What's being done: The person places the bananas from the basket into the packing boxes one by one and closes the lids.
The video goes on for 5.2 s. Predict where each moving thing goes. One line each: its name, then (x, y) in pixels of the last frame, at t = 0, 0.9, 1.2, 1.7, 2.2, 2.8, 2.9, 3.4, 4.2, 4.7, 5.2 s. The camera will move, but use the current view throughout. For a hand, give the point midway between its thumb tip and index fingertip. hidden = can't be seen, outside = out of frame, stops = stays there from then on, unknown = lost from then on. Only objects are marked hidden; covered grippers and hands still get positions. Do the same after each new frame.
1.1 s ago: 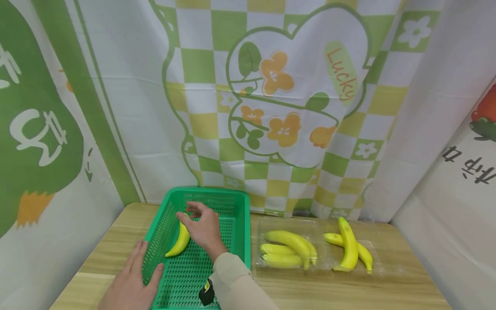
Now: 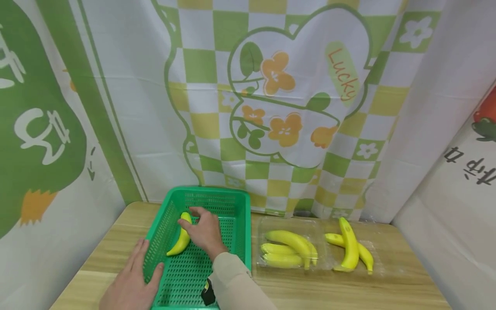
yellow banana: (184, 236) (184, 236) (184, 236) (185, 235) (186, 235) (188, 237) (188, 237) (191, 239) (194, 235) (197, 222) (201, 216)
right hand: (179, 212) (177, 226) (177, 229) (174, 234) (176, 234) (179, 236) (180, 235) (185, 231) (185, 226) (185, 213) (188, 205)

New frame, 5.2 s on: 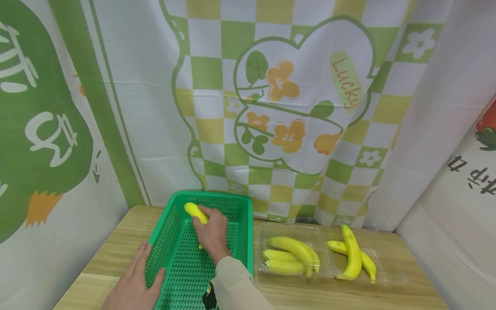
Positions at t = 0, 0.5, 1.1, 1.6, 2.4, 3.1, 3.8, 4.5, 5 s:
yellow banana: (204, 220) (204, 218) (206, 216) (206, 215) (207, 214) (208, 212) (210, 212) (234, 203) (266, 201)
right hand: (191, 209) (191, 207) (193, 205) (192, 203) (192, 203) (194, 201) (194, 200) (219, 192) (248, 189)

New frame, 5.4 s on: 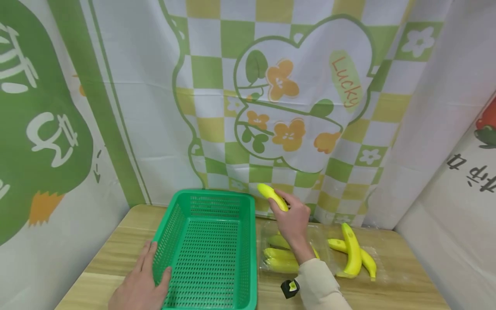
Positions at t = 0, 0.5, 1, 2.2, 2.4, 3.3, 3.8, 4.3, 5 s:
yellow banana: (282, 205) (307, 215) (336, 228) (362, 247) (362, 249) (359, 251) (354, 253) (354, 254) (355, 249)
right hand: (265, 193) (289, 203) (318, 215) (346, 235) (346, 237) (341, 239) (336, 243) (334, 246) (336, 240)

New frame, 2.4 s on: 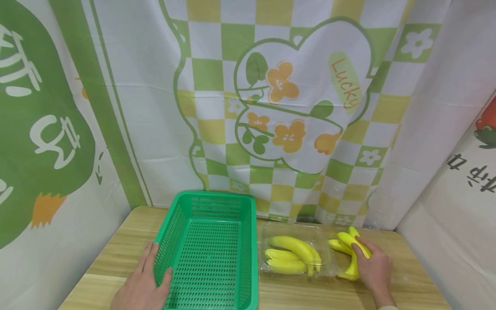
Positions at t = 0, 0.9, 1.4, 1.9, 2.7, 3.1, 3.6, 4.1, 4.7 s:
left hand: (159, 251) (159, 251) (160, 251) (160, 250) (159, 250) (159, 249) (160, 247) (199, 230) (260, 222)
right hand: (347, 238) (342, 240) (337, 243) (335, 246) (337, 241) (350, 235) (364, 235) (373, 231) (387, 217)

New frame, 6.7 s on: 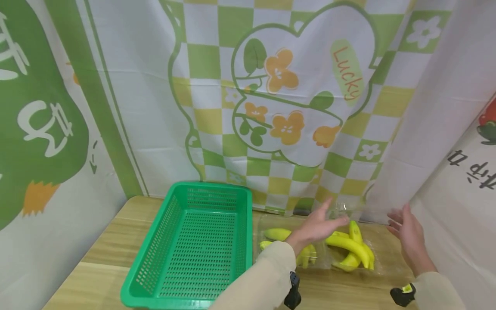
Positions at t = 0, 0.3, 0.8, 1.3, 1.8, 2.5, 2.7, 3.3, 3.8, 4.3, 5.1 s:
clear plastic box with hinged lid: (362, 239) (362, 241) (361, 248) (362, 252) stops
left hand: (332, 205) (338, 217) (347, 253) (349, 260) (348, 257) (341, 273) (340, 269) (336, 264) stops
right hand: (385, 207) (385, 215) (379, 230) (392, 249) (392, 267) (388, 271) (391, 271) (385, 268) stops

